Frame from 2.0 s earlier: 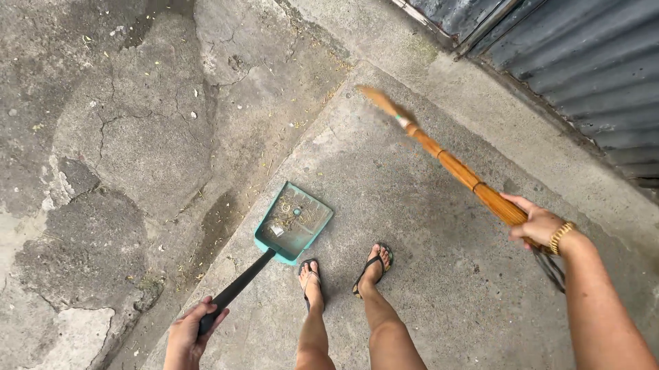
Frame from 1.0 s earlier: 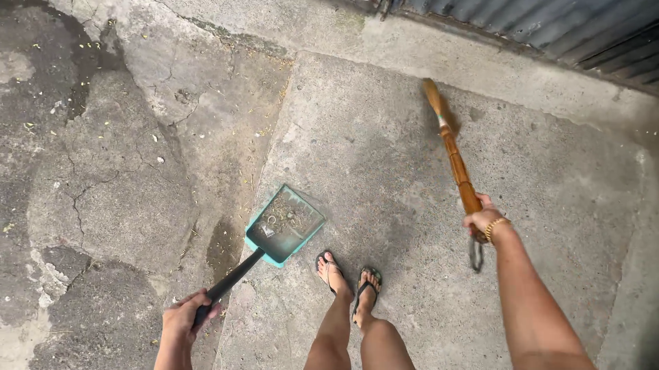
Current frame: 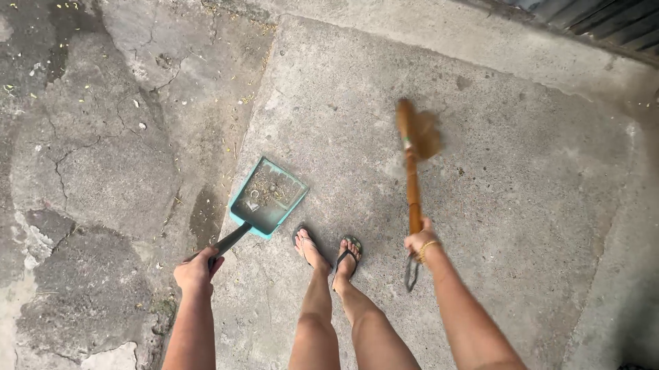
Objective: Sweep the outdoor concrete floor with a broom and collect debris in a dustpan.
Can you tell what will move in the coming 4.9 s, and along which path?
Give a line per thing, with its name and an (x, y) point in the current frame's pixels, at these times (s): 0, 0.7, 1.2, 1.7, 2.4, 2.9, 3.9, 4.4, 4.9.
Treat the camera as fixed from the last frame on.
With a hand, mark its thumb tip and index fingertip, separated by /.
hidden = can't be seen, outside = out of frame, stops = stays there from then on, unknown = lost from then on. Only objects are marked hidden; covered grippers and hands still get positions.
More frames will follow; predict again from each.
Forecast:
soft grass broom with orange handle: (412, 177) (336, 140) (278, 257) (312, 211) (349, 184) (327, 265) (358, 234) (262, 322) (215, 273)
teal dustpan with long black handle: (264, 205) (233, 245) (211, 267) (225, 256) (234, 265) (234, 272) (225, 303) (189, 327) (167, 355)
left hand: (211, 250)/(205, 253) (150, 329)/(153, 331) (150, 329)/(150, 333) (167, 325)/(166, 326) (159, 332)/(158, 333) (159, 347)/(155, 352) outside outside outside
right hand: (405, 249)/(416, 225) (371, 209)/(371, 173) (358, 305)/(336, 270) (333, 290)/(336, 257) (368, 253)/(371, 222) (416, 333)/(393, 288) (389, 316)/(392, 276) outside/(322, 331) (262, 333)/(253, 298)

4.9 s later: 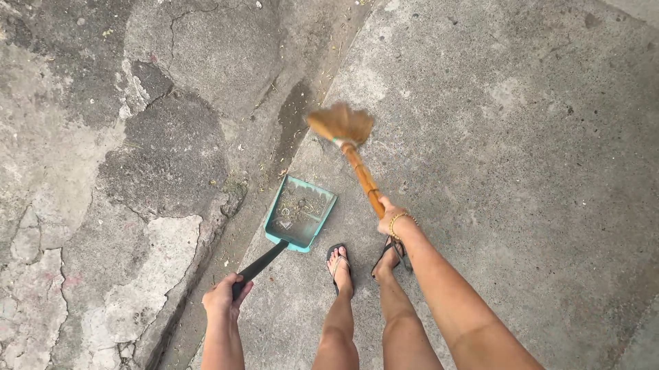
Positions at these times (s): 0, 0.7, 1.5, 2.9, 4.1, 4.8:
soft grass broom with orange handle: (356, 164) (414, 209) (496, 251) (325, 323) (345, 326) (394, 360)
teal dustpan with long black handle: (297, 220) (308, 234) (329, 258) (255, 322) (275, 325) (284, 340)
left hand: (236, 275)/(236, 280) (242, 278)/(242, 280) (253, 296)/(253, 305) outside (207, 365)/(203, 363) outside
right hand: (386, 229)/(382, 199) (416, 282)/(426, 249) (492, 323)/(505, 291) outside/(378, 344) outside outside

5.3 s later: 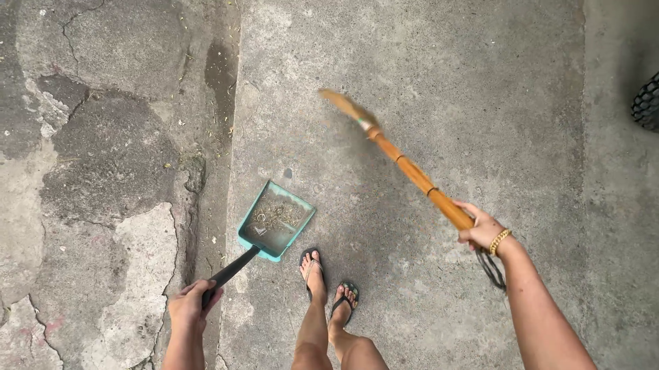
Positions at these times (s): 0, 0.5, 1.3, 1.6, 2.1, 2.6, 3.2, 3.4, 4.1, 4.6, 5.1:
soft grass broom with orange handle: (402, 162) (356, 187) (345, 241) (353, 241) (292, 270) (283, 224) (305, 313) (354, 266) (347, 357) (359, 344) (367, 363)
teal dustpan with long black handle: (272, 226) (277, 220) (270, 243) (256, 266) (223, 317) (213, 334) (217, 334) (219, 339) (230, 351) (246, 366) outside
left hand: (209, 281)/(207, 283) (217, 279)/(213, 279) (227, 290)/(222, 287) (187, 337)/(187, 336) outside outside outside outside outside outside outside
right hand: (456, 240)/(451, 200) (392, 261)/(387, 230) (392, 308)/(384, 271) (436, 314)/(419, 269) (343, 332)/(330, 296) (336, 284)/(326, 245) outside/(369, 338) (395, 354)/(398, 308) outside outside outside

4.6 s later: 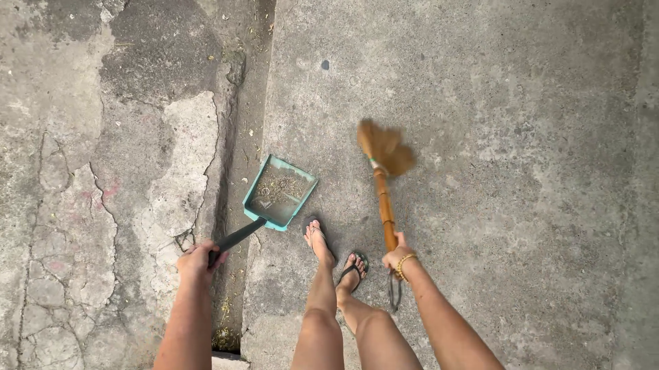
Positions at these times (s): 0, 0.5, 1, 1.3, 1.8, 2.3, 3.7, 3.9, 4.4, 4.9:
soft grass broom with orange handle: (383, 193) (389, 189) (288, 245) (295, 206) (259, 243) (329, 214) (348, 289) (366, 227) (270, 290) (267, 246)
teal dustpan with long black handle: (276, 199) (266, 217) (232, 244) (225, 243) (210, 249) (231, 243) (263, 271) (253, 278) (221, 295) (207, 305)
left hand: (212, 242)/(211, 247) (185, 274)/(188, 279) (174, 300)/(173, 300) (168, 306)/(168, 303) (167, 298)/(165, 296) (172, 300)/(171, 297) (187, 332)/(188, 339) (170, 354)/(170, 354) (158, 348)/(158, 348) (164, 347)/(166, 350)
right hand: (390, 263)/(397, 233) (443, 268)/(439, 227) (335, 311)/(329, 274) (357, 272)/(347, 230) (310, 298)/(302, 265) (324, 292)/(339, 258) outside/(408, 325) (408, 309)/(406, 268) (318, 357)/(312, 318) (290, 321)/(294, 282)

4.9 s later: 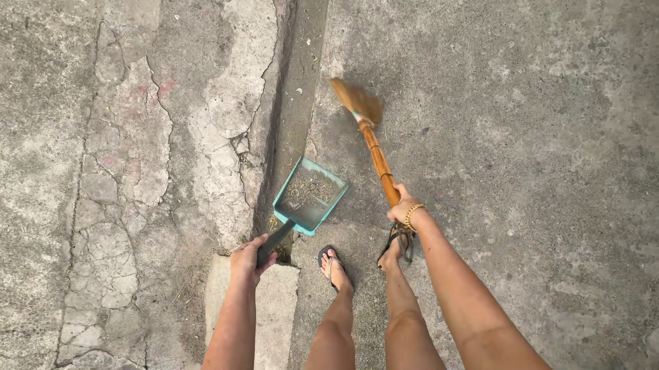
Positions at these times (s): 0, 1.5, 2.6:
soft grass broom with orange handle: (372, 145) (515, 332) (411, 254)
teal dustpan with long black handle: (306, 202) (318, 257) (283, 269)
left hand: (265, 236)/(264, 242) (221, 291)/(221, 289) (198, 310)/(198, 306)
right hand: (395, 223)/(395, 187) outside (390, 322)/(410, 292)

